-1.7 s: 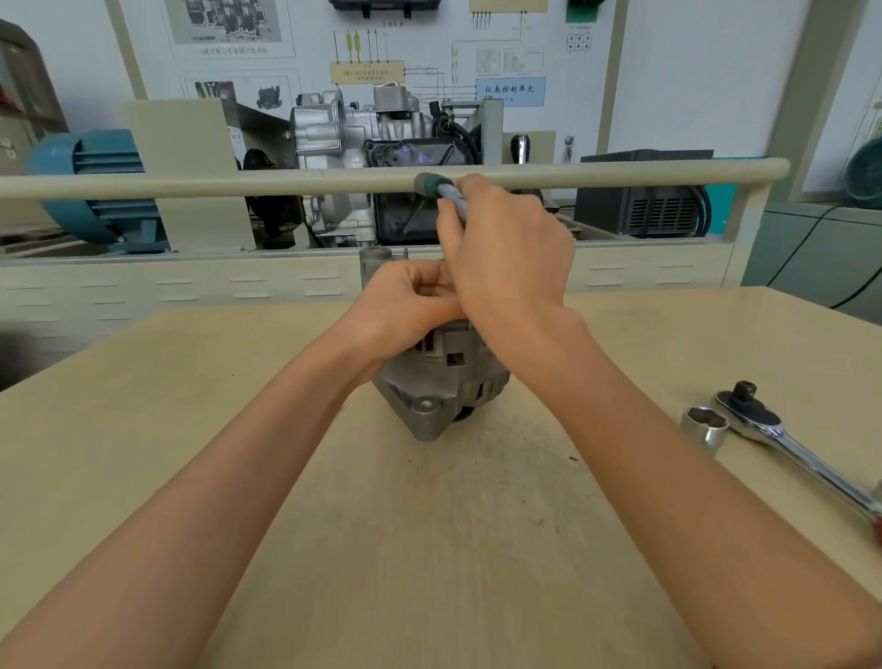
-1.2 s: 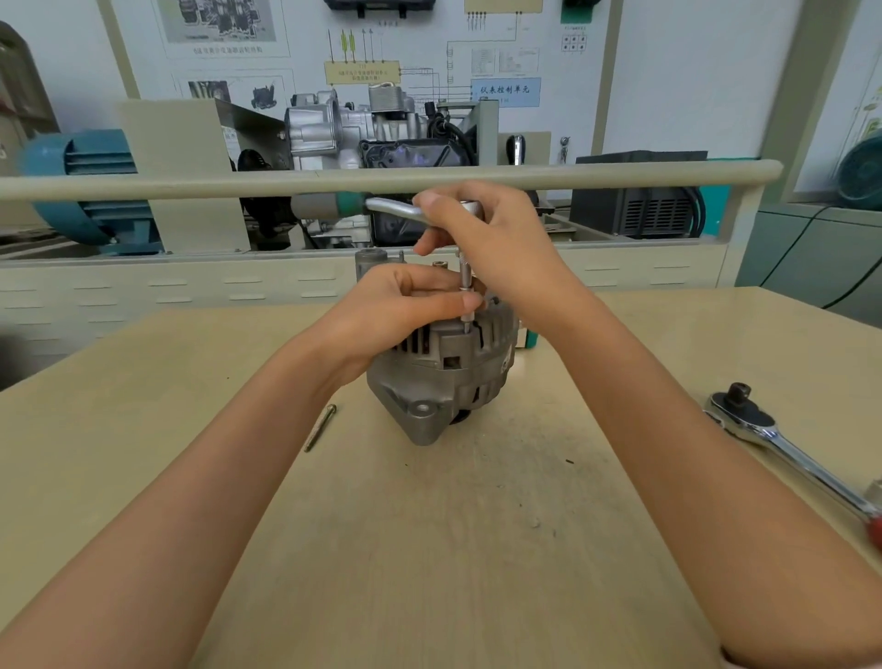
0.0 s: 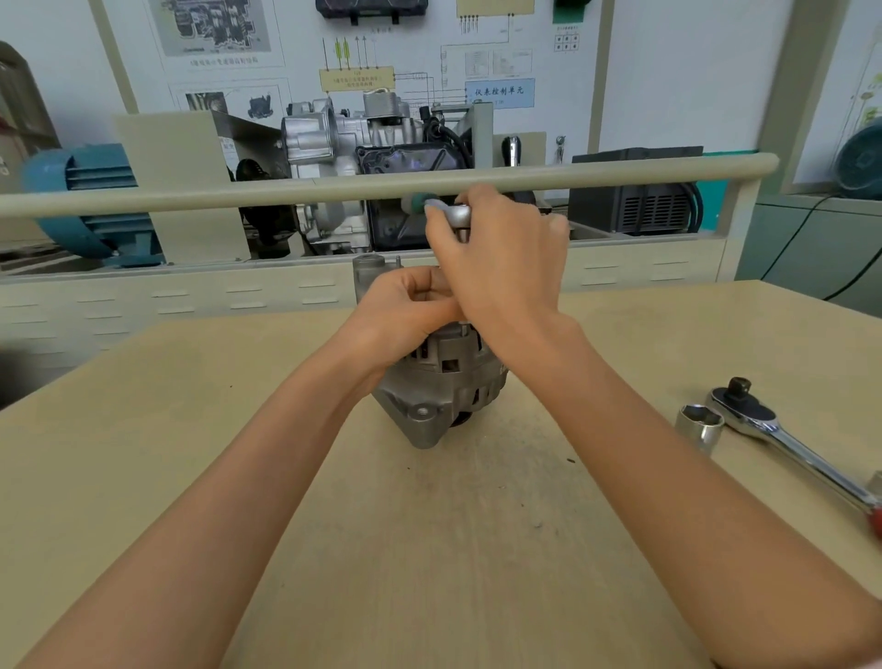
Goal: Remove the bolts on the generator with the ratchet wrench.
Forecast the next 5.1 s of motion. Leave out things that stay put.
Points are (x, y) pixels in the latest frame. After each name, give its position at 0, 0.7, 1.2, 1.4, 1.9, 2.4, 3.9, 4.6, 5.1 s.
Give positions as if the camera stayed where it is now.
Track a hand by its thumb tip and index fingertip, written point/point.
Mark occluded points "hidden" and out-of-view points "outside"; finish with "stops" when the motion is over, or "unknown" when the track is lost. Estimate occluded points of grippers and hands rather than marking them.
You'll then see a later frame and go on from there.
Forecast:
green-handled ratchet wrench with extension socket: (449, 212) (431, 204) (380, 227) (403, 208) (392, 204) (472, 216) (424, 193) (461, 235) (457, 217)
right hand: (432, 195)/(455, 214) (432, 192)/(463, 217) (410, 209)/(417, 241) (423, 198)/(448, 231) (425, 218)/(396, 231) (449, 196)/(483, 211) (438, 176)/(447, 230) (433, 166)/(454, 220) (432, 180)/(439, 231)

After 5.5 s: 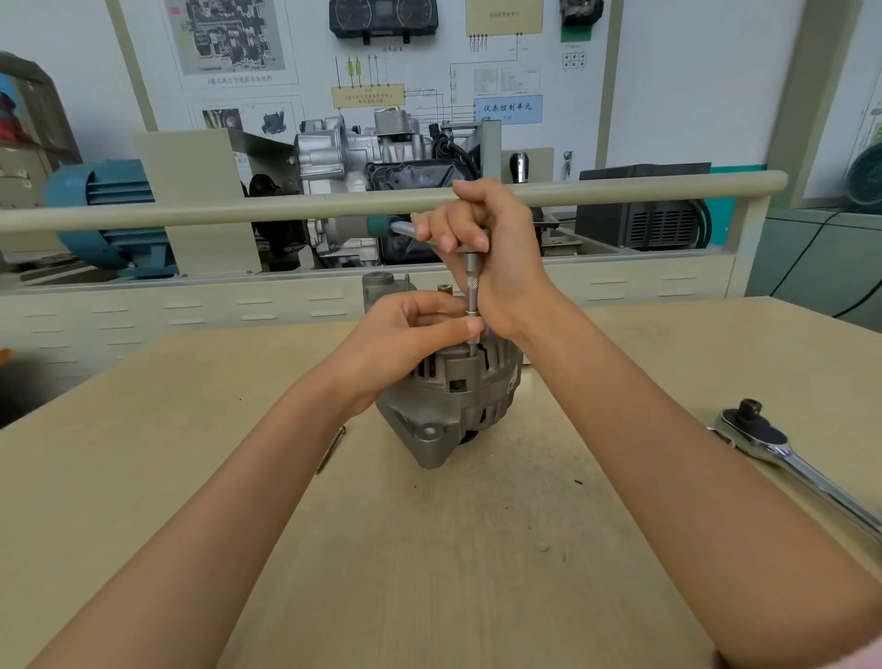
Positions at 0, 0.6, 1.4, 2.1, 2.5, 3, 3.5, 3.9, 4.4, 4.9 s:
green-handled ratchet wrench with extension socket: (471, 259) (466, 256) (463, 252) (547, 224) (465, 257) (541, 213) (470, 256) (527, 218) (449, 240) (464, 248)
left hand: (480, 324)/(485, 315) (482, 321)/(497, 316) (477, 320)/(493, 317) (459, 328)/(477, 341) (474, 317)/(487, 313) (453, 332)/(467, 338) (478, 331)/(490, 317) (473, 334)/(486, 322) (471, 327)/(487, 317) (477, 320)/(493, 307)
right hand: (448, 190)/(476, 245) (446, 204)/(459, 250) (448, 206)/(450, 255) (450, 219)/(444, 253) (465, 174)/(474, 244) (436, 218)/(435, 261) (471, 191)/(461, 251) (452, 202)/(455, 256) (466, 187)/(452, 253) (461, 184)/(461, 243)

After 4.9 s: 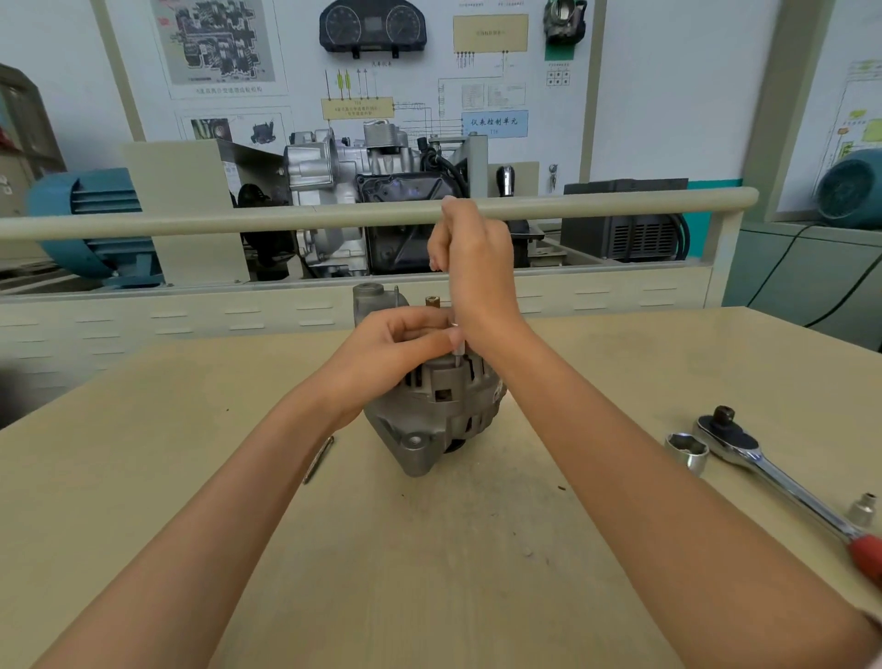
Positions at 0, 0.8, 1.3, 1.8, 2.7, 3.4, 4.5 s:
green-handled ratchet wrench with extension socket: (449, 262) (535, 241) (452, 266) (540, 235) (535, 240) (535, 240) (449, 270)
left hand: (462, 331)/(478, 319) (439, 344)/(448, 350) (459, 334)/(478, 328) (436, 342)/(452, 346) (448, 343)/(461, 349) (441, 345)/(449, 350) (468, 337)/(473, 328)
right hand: (446, 202)/(446, 259) (423, 233)/(431, 262) (475, 176)/(464, 258) (411, 232)/(428, 262) (411, 231)/(422, 270) (416, 231)/(418, 270) (437, 208)/(432, 270)

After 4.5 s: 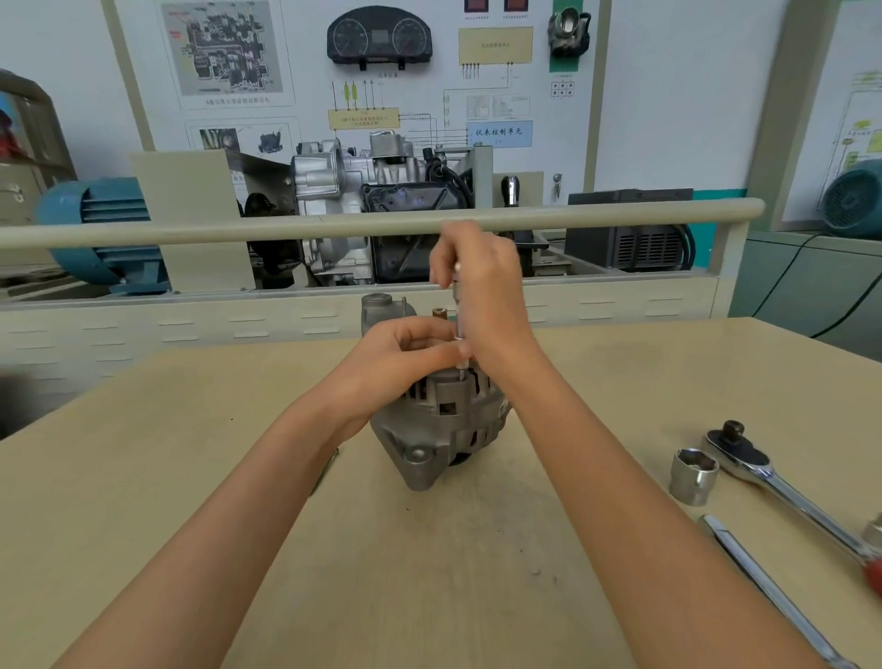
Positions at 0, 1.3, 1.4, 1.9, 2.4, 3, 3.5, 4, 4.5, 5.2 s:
green-handled ratchet wrench with extension socket: (456, 283) (450, 277) (448, 274) (508, 248) (544, 264) (452, 284) (536, 260) (453, 283) (503, 251) (528, 254)
left hand: (475, 350)/(480, 340) (463, 345)/(473, 342) (472, 345)/(481, 341) (437, 363)/(452, 384) (431, 359)/(441, 364) (463, 344)/(476, 340) (430, 356)/(452, 347) (461, 340)/(476, 340) (445, 353)/(466, 360) (433, 357)/(452, 355)
right hand: (445, 222)/(439, 283) (443, 244)/(410, 260) (439, 254)/(403, 257) (430, 249)/(419, 246) (412, 252)/(423, 263) (454, 210)/(464, 272) (414, 259)/(416, 279) (463, 208)/(469, 269) (420, 246)/(417, 293) (428, 248)/(418, 280)

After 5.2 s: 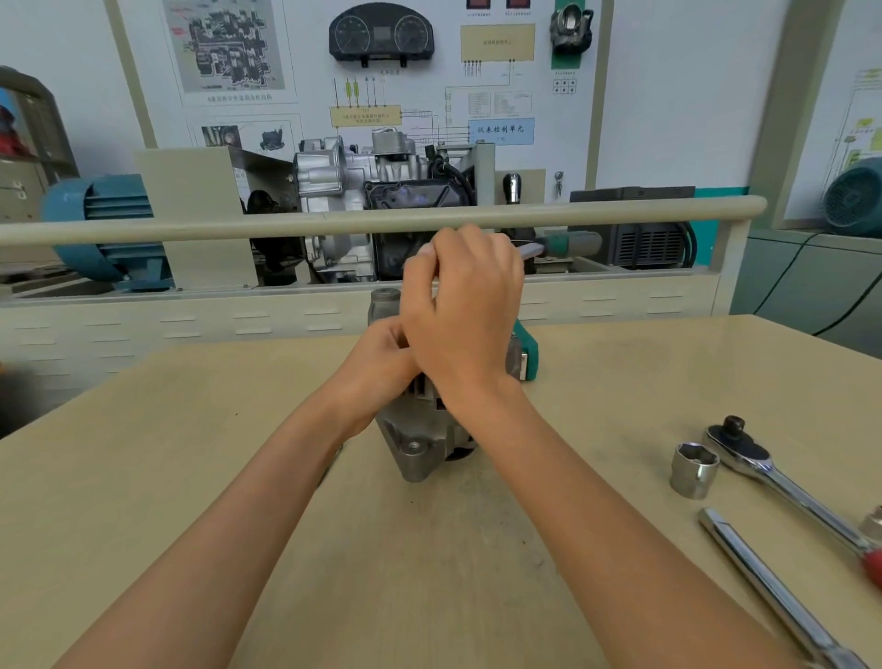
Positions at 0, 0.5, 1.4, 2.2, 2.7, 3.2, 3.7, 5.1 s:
green-handled ratchet wrench with extension socket: (532, 250) (453, 281) (458, 282) (457, 281) (518, 247) (445, 269) (456, 281) (516, 247)
left hand: (437, 352)/(456, 350) (464, 335)/(472, 335) (462, 336)/(468, 339) (461, 336)/(469, 340) (461, 342)/(473, 337) (461, 349)/(467, 347) (462, 335)/(477, 328) (455, 350)/(474, 357)
right hand: (434, 244)/(423, 275) (486, 197)/(473, 266) (463, 214)/(463, 269) (462, 213)/(472, 264) (438, 225)/(451, 277) (446, 226)/(442, 277) (460, 217)/(476, 261) (430, 243)/(430, 290)

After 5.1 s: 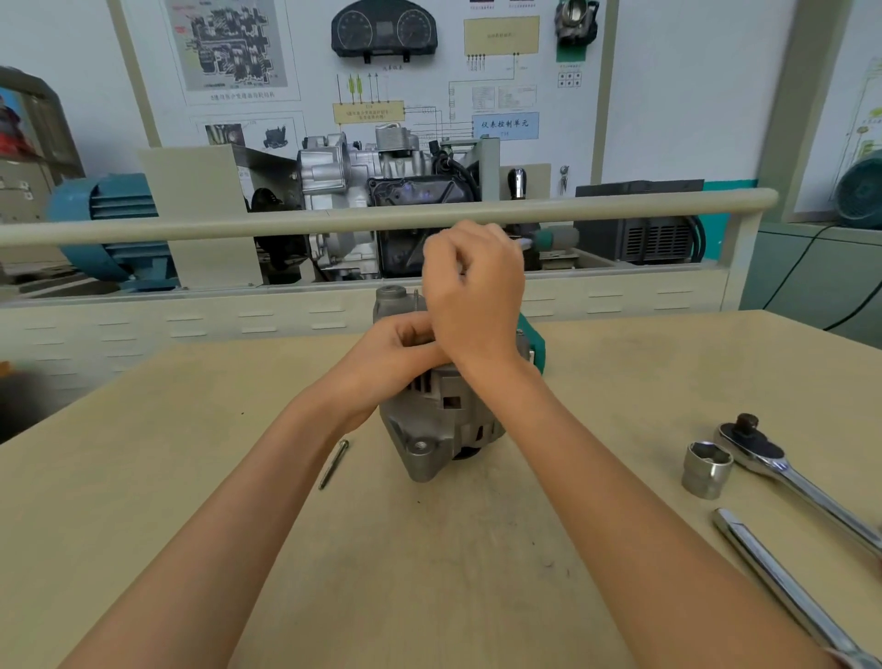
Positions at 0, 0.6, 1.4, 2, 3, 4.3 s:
green-handled ratchet wrench with extension socket: (525, 243) (451, 275) (430, 248) (463, 283) (474, 272) (467, 278)
left hand: (463, 348)/(483, 355) (450, 353)/(467, 359) (466, 338)/(483, 339) (474, 342)/(487, 335) stops
right hand: (437, 239)/(437, 288) (441, 227)/(417, 284) (463, 218)/(447, 271) (459, 221)/(456, 267) (471, 219)/(464, 263) (471, 216)/(473, 263)

